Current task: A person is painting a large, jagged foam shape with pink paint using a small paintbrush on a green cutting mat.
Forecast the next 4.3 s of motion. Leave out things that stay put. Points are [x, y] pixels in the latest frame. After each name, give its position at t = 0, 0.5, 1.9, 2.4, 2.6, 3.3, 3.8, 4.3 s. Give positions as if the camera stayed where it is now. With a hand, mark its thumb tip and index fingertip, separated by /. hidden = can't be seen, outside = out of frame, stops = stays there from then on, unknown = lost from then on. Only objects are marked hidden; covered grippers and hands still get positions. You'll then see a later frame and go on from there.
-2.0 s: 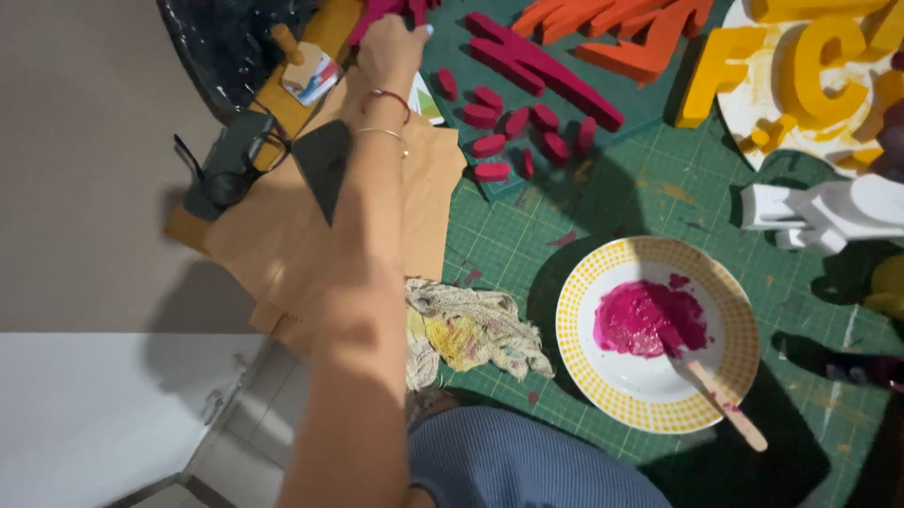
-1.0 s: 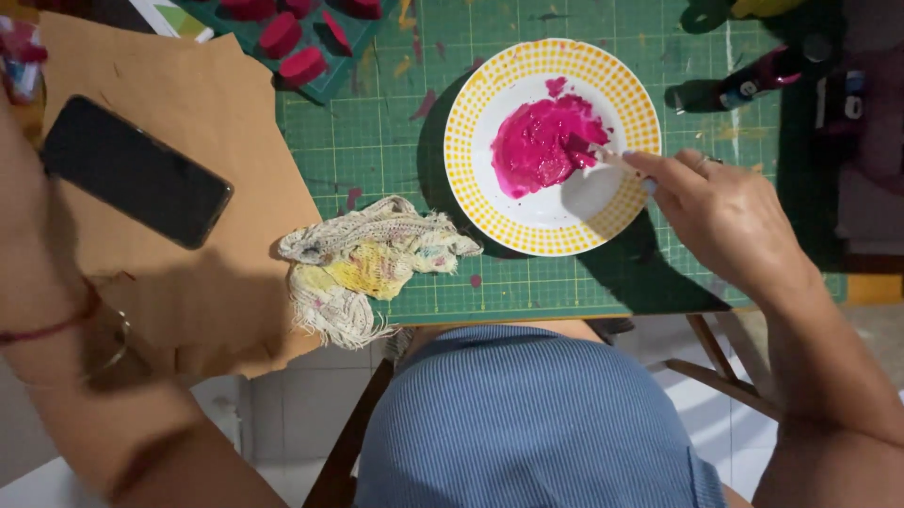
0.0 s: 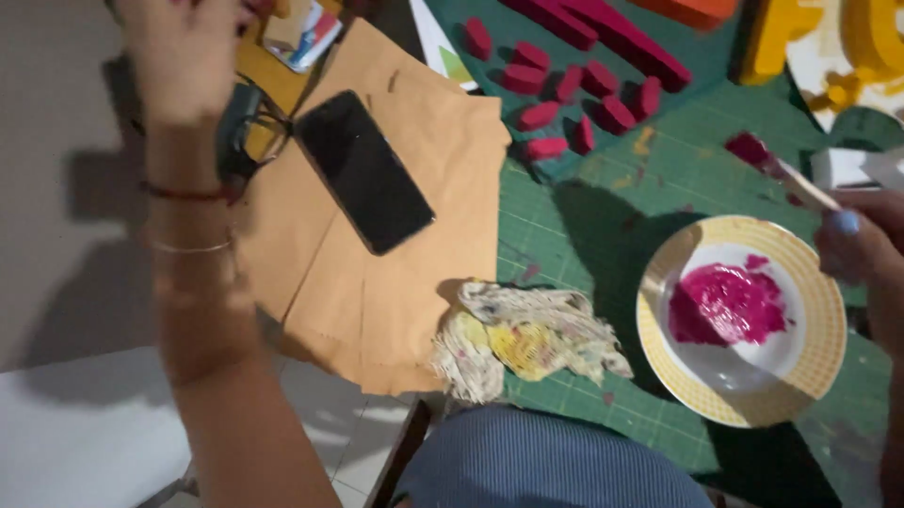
small wooden-handled paintbrush: [802, 185] outside hidden outside outside outside outside outside
left hand: outside/[233, 12] [320, 2]/outside [338, 22]/outside [335, 21]/outside [336, 21]/outside stops
right hand: [831, 217]/[817, 204] outside outside outside outside outside outside outside

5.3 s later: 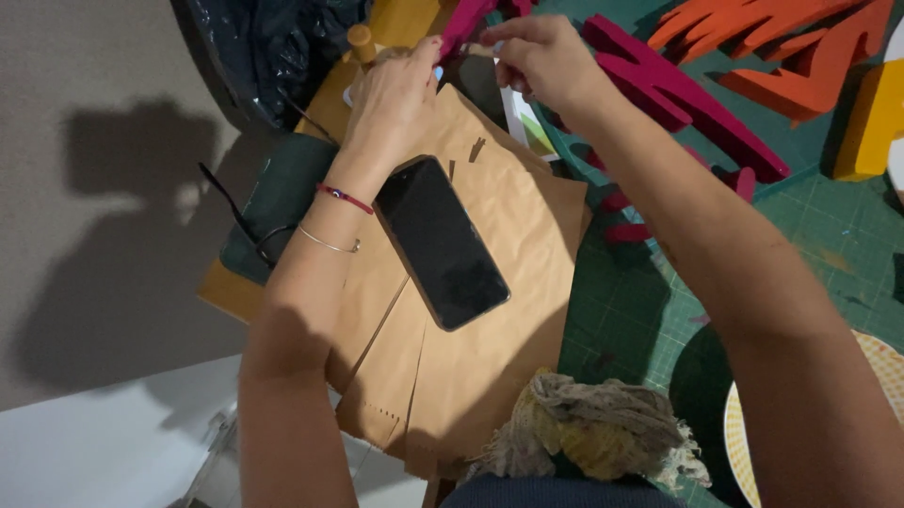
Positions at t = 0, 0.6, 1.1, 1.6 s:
small wooden-handled paintbrush: [486, 51] [531, 43] [523, 41] hidden
right hand: [504, 47]/[483, 39] [545, 47]/[526, 26] [537, 56]/[520, 27] outside

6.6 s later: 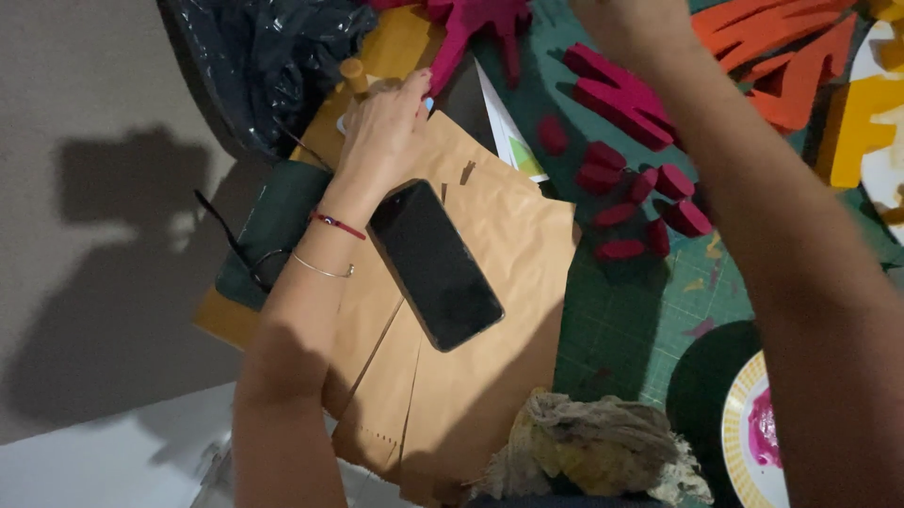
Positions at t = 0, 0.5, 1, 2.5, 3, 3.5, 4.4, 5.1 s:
large jagged pink foam shape: [476, 14] [472, 17] [478, 9] [564, 123] stops
left hand: [417, 103]/[426, 79] [417, 102]/[424, 80] [418, 101]/[426, 74] [655, 113]/[664, 57] outside outside outside/[879, 262] [757, 163]/[717, 189]

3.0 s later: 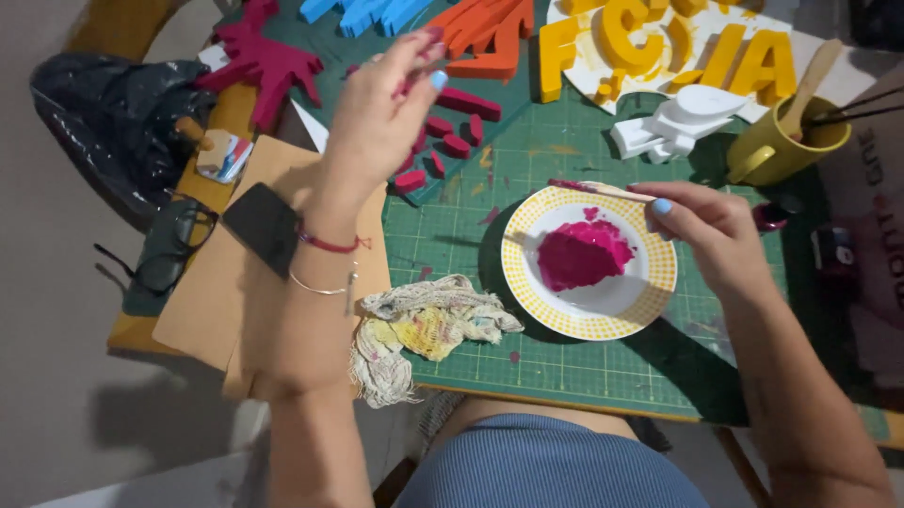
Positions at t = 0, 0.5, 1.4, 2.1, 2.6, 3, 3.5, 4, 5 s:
small wooden-handled paintbrush: [617, 193] [613, 195] [628, 192] [629, 192] [626, 193] [624, 196] [619, 198] [618, 198] [659, 161]
small pink foam piece: [418, 150] [418, 150] [418, 150] [418, 150] [418, 150] [418, 150] [418, 150] [419, 143] [520, 118]
left hand: [437, 81]/[436, 38] [449, 91]/[444, 44] [387, 89]/[359, 117] [375, 107]/[357, 128] [389, 114]/[377, 125] [409, 138]/[415, 115] [411, 148]/[425, 116] [411, 148]/[424, 115] [507, 134]/[498, 58]
right hand: [661, 208]/[636, 193] [660, 205]/[639, 192] [682, 190]/[665, 181] [682, 190]/[667, 181] [680, 188]/[665, 180] [678, 193]/[661, 183] [673, 194]/[656, 186] [672, 194]/[656, 187] [698, 192]/[688, 166]

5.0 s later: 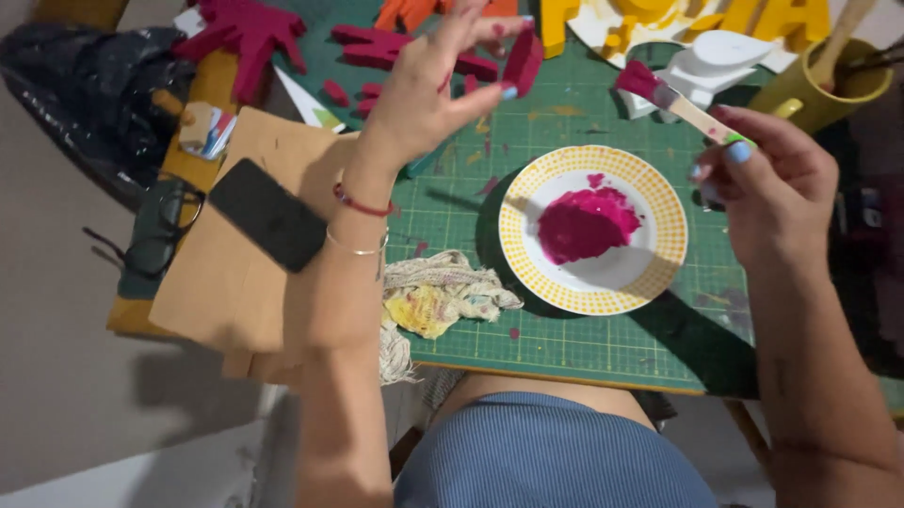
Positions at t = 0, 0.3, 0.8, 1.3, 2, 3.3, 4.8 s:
small wooden-handled paintbrush: [686, 110] [676, 123] [646, 149] [642, 161] [651, 150] [652, 150] [675, 144]
small pink foam piece: [523, 62] [565, 100] [582, 122] [577, 119] [583, 113] [595, 117] [633, 133]
left hand: [508, 83]/outside [530, 111]/[529, 14] [544, 135]/[551, 28] [538, 128]/[538, 20] [541, 120]/[533, 9] [545, 126]/[533, 9] [566, 150]/[579, 57]
right hand: [732, 147]/[720, 115] [721, 162]/[720, 138] [698, 185]/[690, 175] [695, 185]/[679, 175] [704, 187]/[693, 173] [705, 185]/[694, 166] [727, 160]/[704, 142]

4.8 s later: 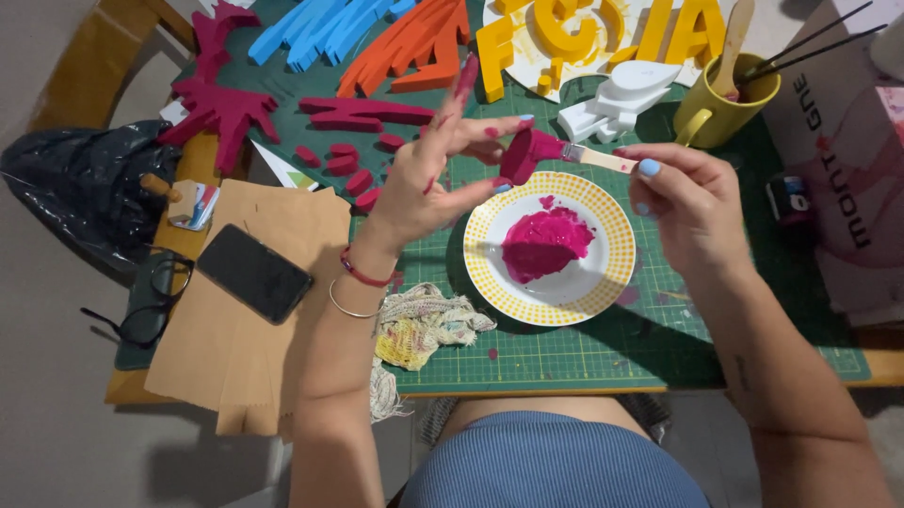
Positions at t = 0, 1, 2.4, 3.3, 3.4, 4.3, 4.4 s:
small wooden-handled paintbrush: [599, 159] [587, 169] [584, 155] [589, 155] [594, 154] [572, 168] [572, 168]
small pink foam piece: [518, 157] [504, 121] [506, 119] [514, 130] stops
left hand: [501, 177]/[488, 100] [490, 139]/[430, 51] [492, 139]/[443, 64] [502, 148]/[457, 70] [498, 145]/[453, 71] [501, 138]/[496, 94] [499, 136]/[498, 96]
right hand: [643, 167]/[623, 154] [636, 174]/[617, 163] [633, 170]/[614, 155] [638, 166]/[619, 152] [642, 163]/[623, 151] [627, 180]/[608, 168] [628, 181]/[608, 168]

